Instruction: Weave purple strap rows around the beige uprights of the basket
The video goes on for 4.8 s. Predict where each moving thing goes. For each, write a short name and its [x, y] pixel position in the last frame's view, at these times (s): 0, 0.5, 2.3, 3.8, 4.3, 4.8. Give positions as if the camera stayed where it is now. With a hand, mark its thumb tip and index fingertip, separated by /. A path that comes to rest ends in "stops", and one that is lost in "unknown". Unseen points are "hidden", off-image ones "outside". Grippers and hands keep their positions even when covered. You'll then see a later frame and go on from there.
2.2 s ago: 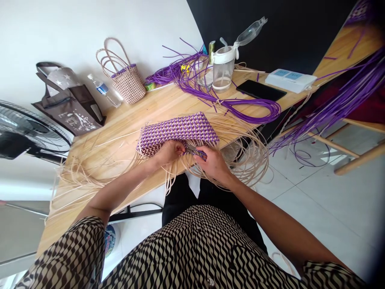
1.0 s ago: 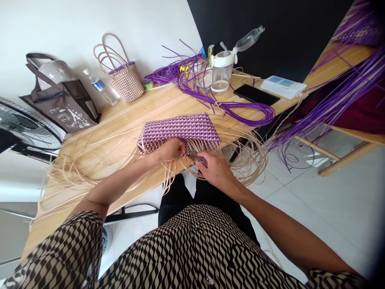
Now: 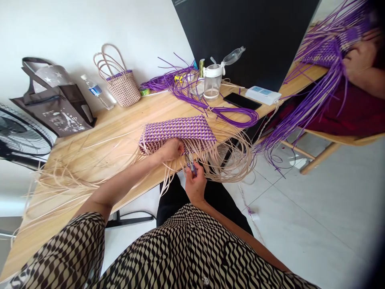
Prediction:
small purple-handled snips: [191, 165] [195, 163] [219, 117] stops
right hand: [189, 169]/[192, 163] [192, 166]/[195, 160] [205, 139]/[201, 140] [201, 148]/[201, 151] [189, 152]/[188, 152] [200, 152]/[197, 151]

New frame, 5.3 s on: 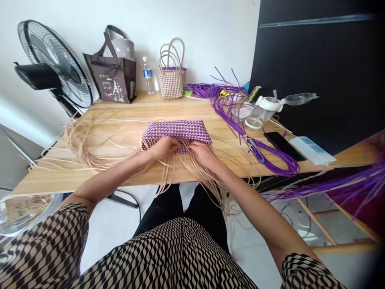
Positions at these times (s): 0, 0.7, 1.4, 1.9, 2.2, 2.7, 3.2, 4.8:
small purple-handled snips: [254, 149] [254, 149] [254, 149] [254, 149] [254, 149] [254, 149] [253, 145] [244, 143]
left hand: [177, 148]/[181, 151] [184, 149]/[184, 152] [185, 152]/[186, 153] [186, 152]/[187, 153] [184, 152]/[186, 153] [181, 152]/[184, 154] stops
right hand: [193, 149]/[186, 149] [195, 151]/[190, 151] [189, 154]/[187, 157] [190, 154]/[187, 156] [191, 154]/[187, 156] [207, 153]/[202, 153] [252, 148]/[257, 146] [234, 152]/[239, 146]

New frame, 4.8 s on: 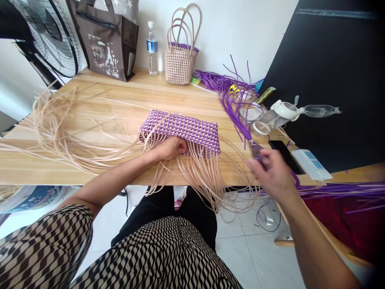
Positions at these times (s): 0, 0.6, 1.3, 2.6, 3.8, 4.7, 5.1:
small purple-handled snips: [257, 153] [196, 158] [194, 157] [196, 157] [200, 161] [202, 159] [198, 155]
left hand: [183, 151]/[185, 154] [180, 151]/[183, 154] [180, 152]/[182, 155] [184, 151]/[188, 155] [186, 152]/[185, 158] [191, 155]/[190, 158] unknown
right hand: [245, 161]/[249, 154] [194, 160]/[196, 159] [194, 161]/[196, 161] [193, 159]/[196, 159] [198, 164]/[200, 161] [200, 163]/[202, 160] [199, 161]/[198, 161]

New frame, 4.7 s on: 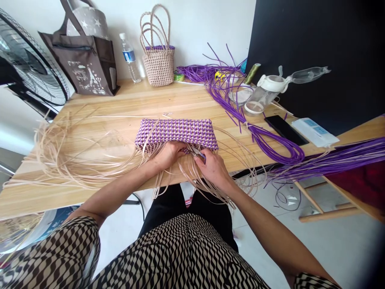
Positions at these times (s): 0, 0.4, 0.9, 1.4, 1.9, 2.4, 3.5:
small purple-handled snips: [197, 153] [192, 150] [189, 149] [187, 147] [186, 146] [220, 157] [196, 148]
right hand: [197, 157]/[199, 154] [195, 155]/[195, 156] [191, 153]/[192, 155] [191, 154]/[192, 153] [191, 152]/[193, 149] [217, 162]/[215, 161] [195, 147]/[192, 144]

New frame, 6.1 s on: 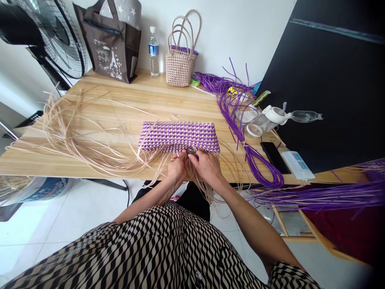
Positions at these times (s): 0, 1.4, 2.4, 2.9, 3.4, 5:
purple and beige half-woven basket: [179, 137] [180, 138] [182, 137] [183, 136] [193, 140] [182, 156]
small purple-handled snips: hidden hidden [217, 161] [234, 147] [238, 142] [238, 142]
right hand: [191, 155]/[196, 157] [190, 155]/[195, 156] [216, 165]/[216, 171] [234, 151]/[235, 148] [204, 164]/[194, 160] unknown

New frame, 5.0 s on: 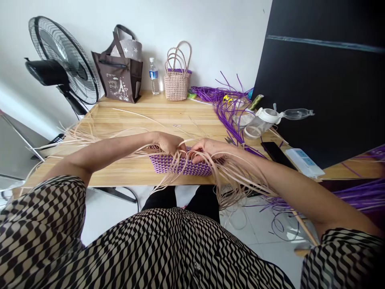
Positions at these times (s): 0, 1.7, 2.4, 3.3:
purple and beige half-woven basket: [182, 160] [185, 142] [188, 148] [198, 141]
left hand: [178, 153]/[183, 152] [169, 143]/[168, 149] [177, 147]/[176, 145] [179, 134]/[181, 133]

